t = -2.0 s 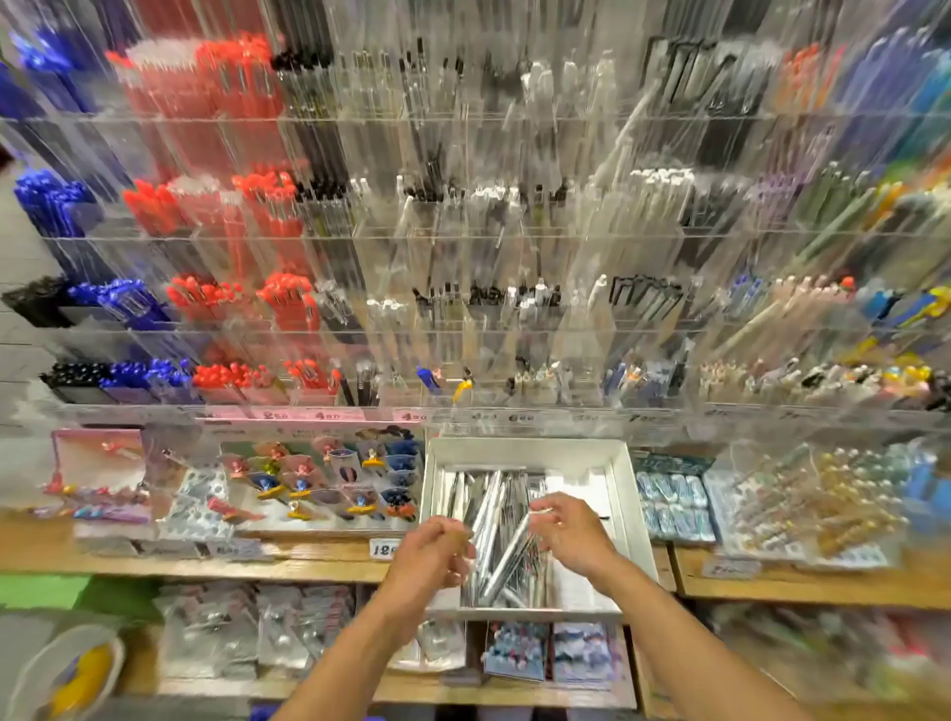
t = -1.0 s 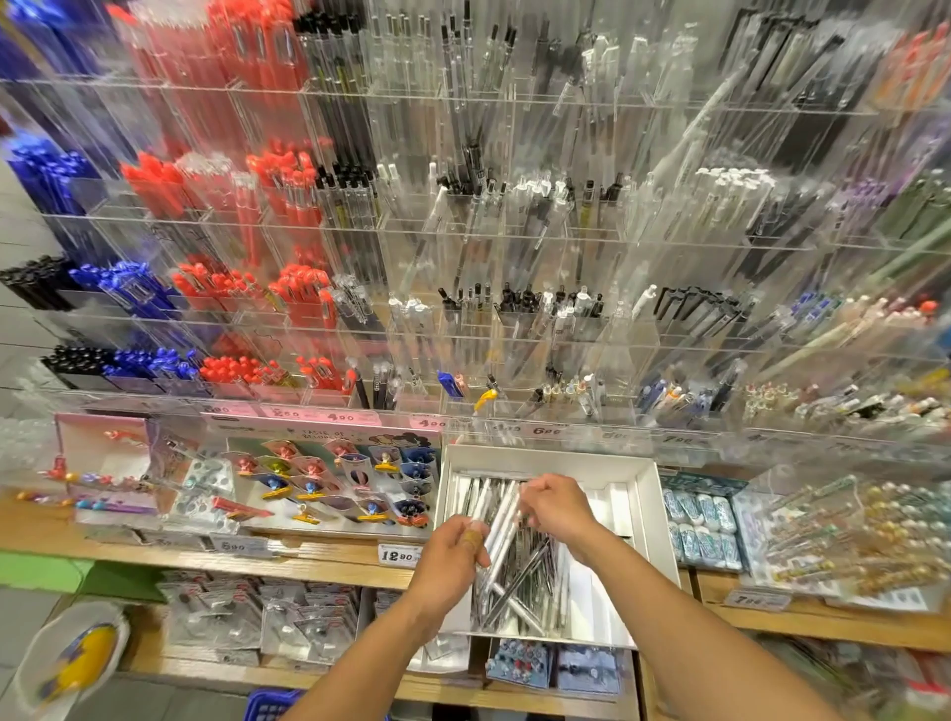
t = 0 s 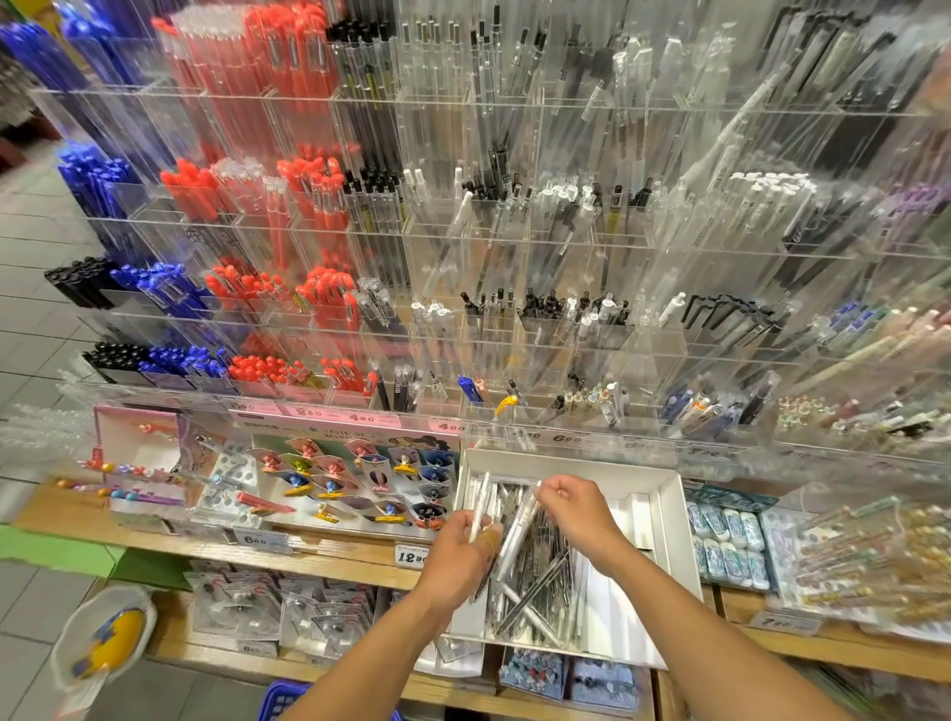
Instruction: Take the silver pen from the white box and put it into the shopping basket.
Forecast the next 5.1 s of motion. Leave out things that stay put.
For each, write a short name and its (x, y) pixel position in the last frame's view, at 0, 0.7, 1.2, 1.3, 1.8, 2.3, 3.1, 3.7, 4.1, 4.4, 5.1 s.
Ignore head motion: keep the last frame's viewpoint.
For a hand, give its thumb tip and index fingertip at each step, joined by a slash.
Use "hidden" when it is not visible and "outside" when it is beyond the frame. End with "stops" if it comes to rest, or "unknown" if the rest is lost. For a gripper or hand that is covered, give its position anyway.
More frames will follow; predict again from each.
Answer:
bunch of silver-white pens: (477, 520) (464, 513) (469, 524) (472, 526) (451, 525) (456, 532) (457, 534) (466, 544) (483, 548) stops
left hand: (497, 521)/(497, 524) (471, 515)/(492, 532) (497, 512)/(485, 526) (502, 509)/(499, 534) (465, 512)/(475, 536) (483, 518)/(483, 531) (479, 541)/(481, 536) (497, 528)/(490, 545) (522, 540)/(497, 546) (510, 537)/(499, 552) (501, 547)/(500, 548)
right hand: (535, 488)/(540, 504) (517, 528)/(539, 516) (491, 544)/(498, 537) (489, 543)/(494, 542) (504, 530)/(517, 543) (511, 537)/(514, 533) (522, 545)/(524, 552) (514, 561)/(512, 555) (512, 566)/(510, 555) (579, 539)/(579, 526) (621, 535)/(625, 553)

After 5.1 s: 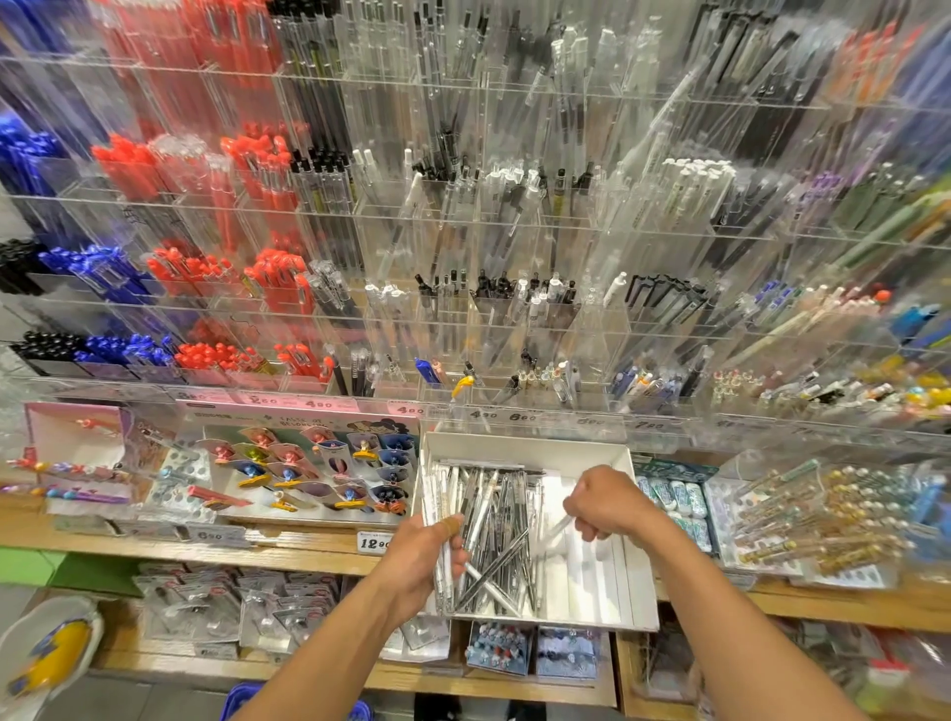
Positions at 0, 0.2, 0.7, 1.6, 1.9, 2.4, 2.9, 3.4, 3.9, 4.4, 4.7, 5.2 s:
left hand: (461, 524)/(460, 526) (468, 517)/(457, 527) (473, 516)/(469, 529) (476, 534)/(462, 527) (499, 527)/(482, 521) (484, 531)/(464, 519) (470, 529)/(465, 517) (477, 521)/(471, 527) (480, 499)/(469, 518) (465, 529)/(462, 527) stops
right hand: (575, 507)/(579, 522) (545, 512)/(540, 499) (479, 553)/(482, 547) (540, 513)/(541, 514) (496, 471)/(498, 465) (525, 462)/(524, 459) (534, 521)/(531, 509) (566, 486)/(571, 497) (475, 568)/(472, 549) (549, 533)/(539, 512) (546, 538)/(533, 509) (555, 540)/(546, 541)

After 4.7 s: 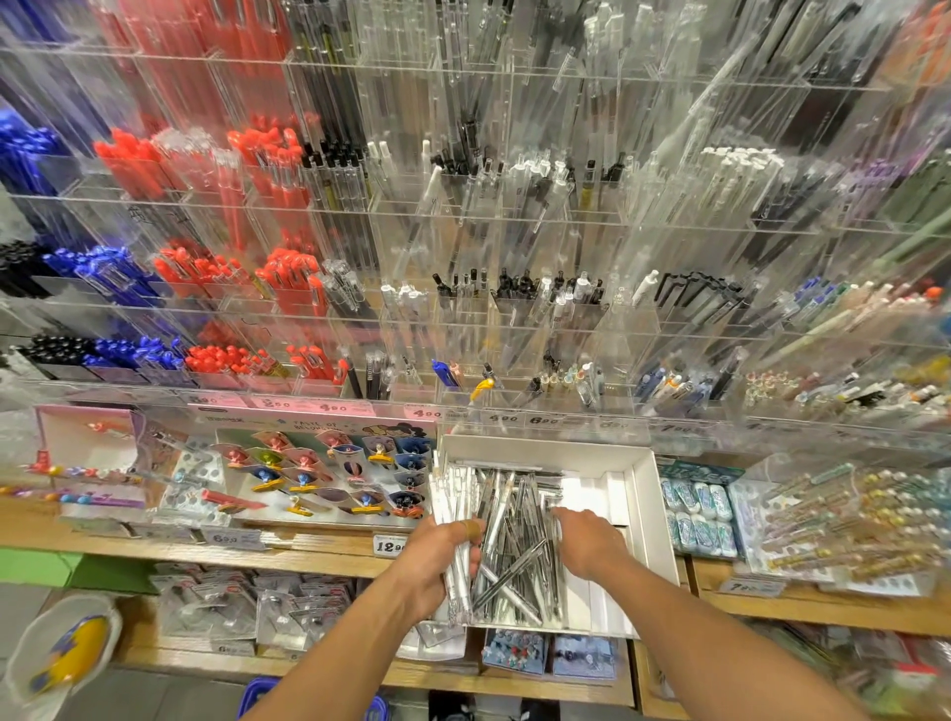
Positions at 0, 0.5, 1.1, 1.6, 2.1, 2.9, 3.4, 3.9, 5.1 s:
bunch of silver-white pens: (456, 535) (457, 533) (461, 538) (471, 532) (455, 526) (443, 522) (444, 527) (437, 534) (419, 538)
left hand: (484, 538)/(480, 528) (484, 534)/(478, 526) (488, 535)/(480, 531) (509, 528)/(493, 515) (495, 531)/(488, 515) (473, 521)/(469, 512) (473, 522)/(472, 514) (467, 527)/(462, 520) (448, 535)/(446, 529)
right hand: (566, 541)/(552, 511) (575, 544)/(566, 545) (564, 595)/(560, 548) (547, 524)/(550, 515) (507, 480)/(505, 490) (499, 507)/(512, 514) (508, 514)/(522, 538) (519, 538)/(516, 532) (481, 591)/(488, 583)

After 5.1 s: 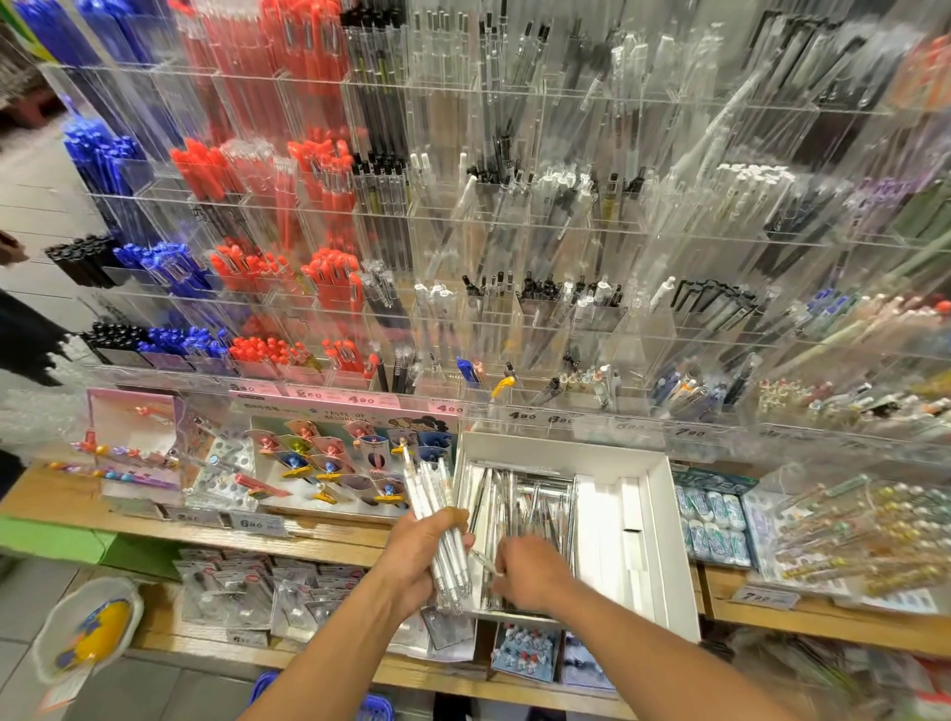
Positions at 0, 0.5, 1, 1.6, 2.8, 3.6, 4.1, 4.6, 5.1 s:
bunch of silver-white pens: (438, 526) (435, 533) (443, 533) (448, 542) (435, 538) (448, 537) (442, 540) (443, 544) (441, 548)
left hand: (466, 524)/(464, 519) (464, 530)/(459, 519) (474, 534)/(479, 530) (485, 539)/(481, 529) (467, 542)/(461, 526) (484, 541)/(473, 524) (476, 543)/(468, 528) (475, 544)/(471, 532) (475, 549)/(467, 539)
right hand: (495, 584)/(501, 578) (526, 574)/(517, 565) (487, 531)/(468, 519) (463, 554)/(469, 534) (504, 498)/(502, 502) (509, 493)/(502, 496) (498, 510)/(497, 526) (498, 533)/(500, 530) (495, 547)/(497, 541)

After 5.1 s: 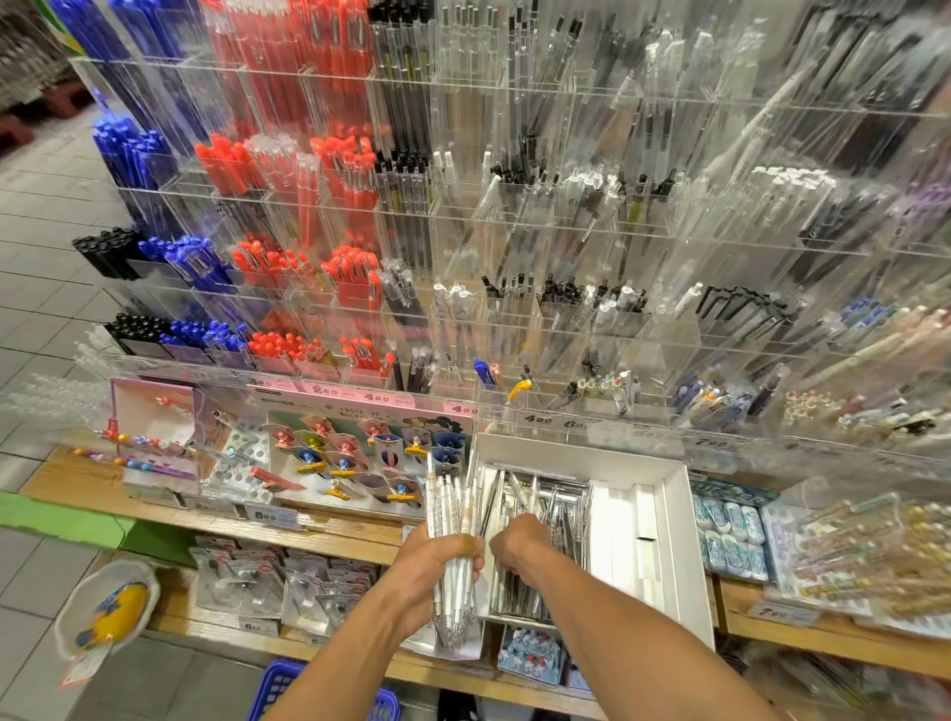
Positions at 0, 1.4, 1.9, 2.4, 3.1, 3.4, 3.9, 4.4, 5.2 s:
bunch of silver-white pens: (453, 550) (456, 549) (436, 551) (435, 547) (426, 549) (423, 552) (405, 558) (337, 693) outside
pair of silver-white pens: hidden hidden hidden hidden hidden (492, 481) (496, 521) (455, 596) outside
left hand: (487, 553)/(479, 542) (491, 550)/(480, 521) (465, 546)/(457, 527) (464, 539)/(458, 516) (449, 542)/(442, 514) (446, 546)/(439, 517) (430, 560)/(421, 534) (370, 719)/(346, 677) outside
right hand: (506, 550)/(508, 543) (542, 502)/(540, 500) (530, 508)/(536, 500) (495, 494)/(503, 489) (491, 497)/(492, 503) (486, 498)/(479, 503) (478, 508)/(477, 498) (428, 577)/(416, 566) outside

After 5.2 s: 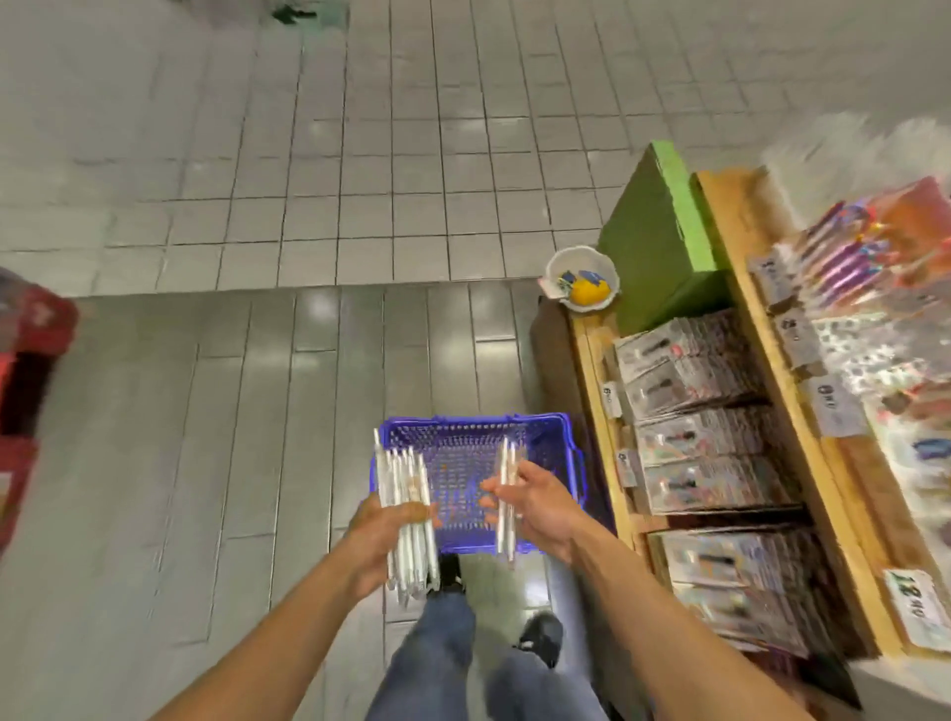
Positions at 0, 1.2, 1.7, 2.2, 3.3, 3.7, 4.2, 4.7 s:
bunch of silver-white pens: (407, 517) (429, 482) (428, 480) (429, 488) (429, 488) hidden hidden hidden
pair of silver-white pens: (507, 498) (439, 472) (444, 466) (442, 464) hidden hidden hidden hidden
left hand: (436, 519)/(436, 503) (432, 478)/(422, 474) (427, 484)/(412, 470) (419, 463)/(422, 461) (692, 396)/(709, 408) outside outside outside
right hand: (491, 495)/(497, 482) (443, 483)/(437, 470) (445, 484)/(452, 463) (462, 458)/(458, 461) (903, 542)/(838, 510) outside outside outside

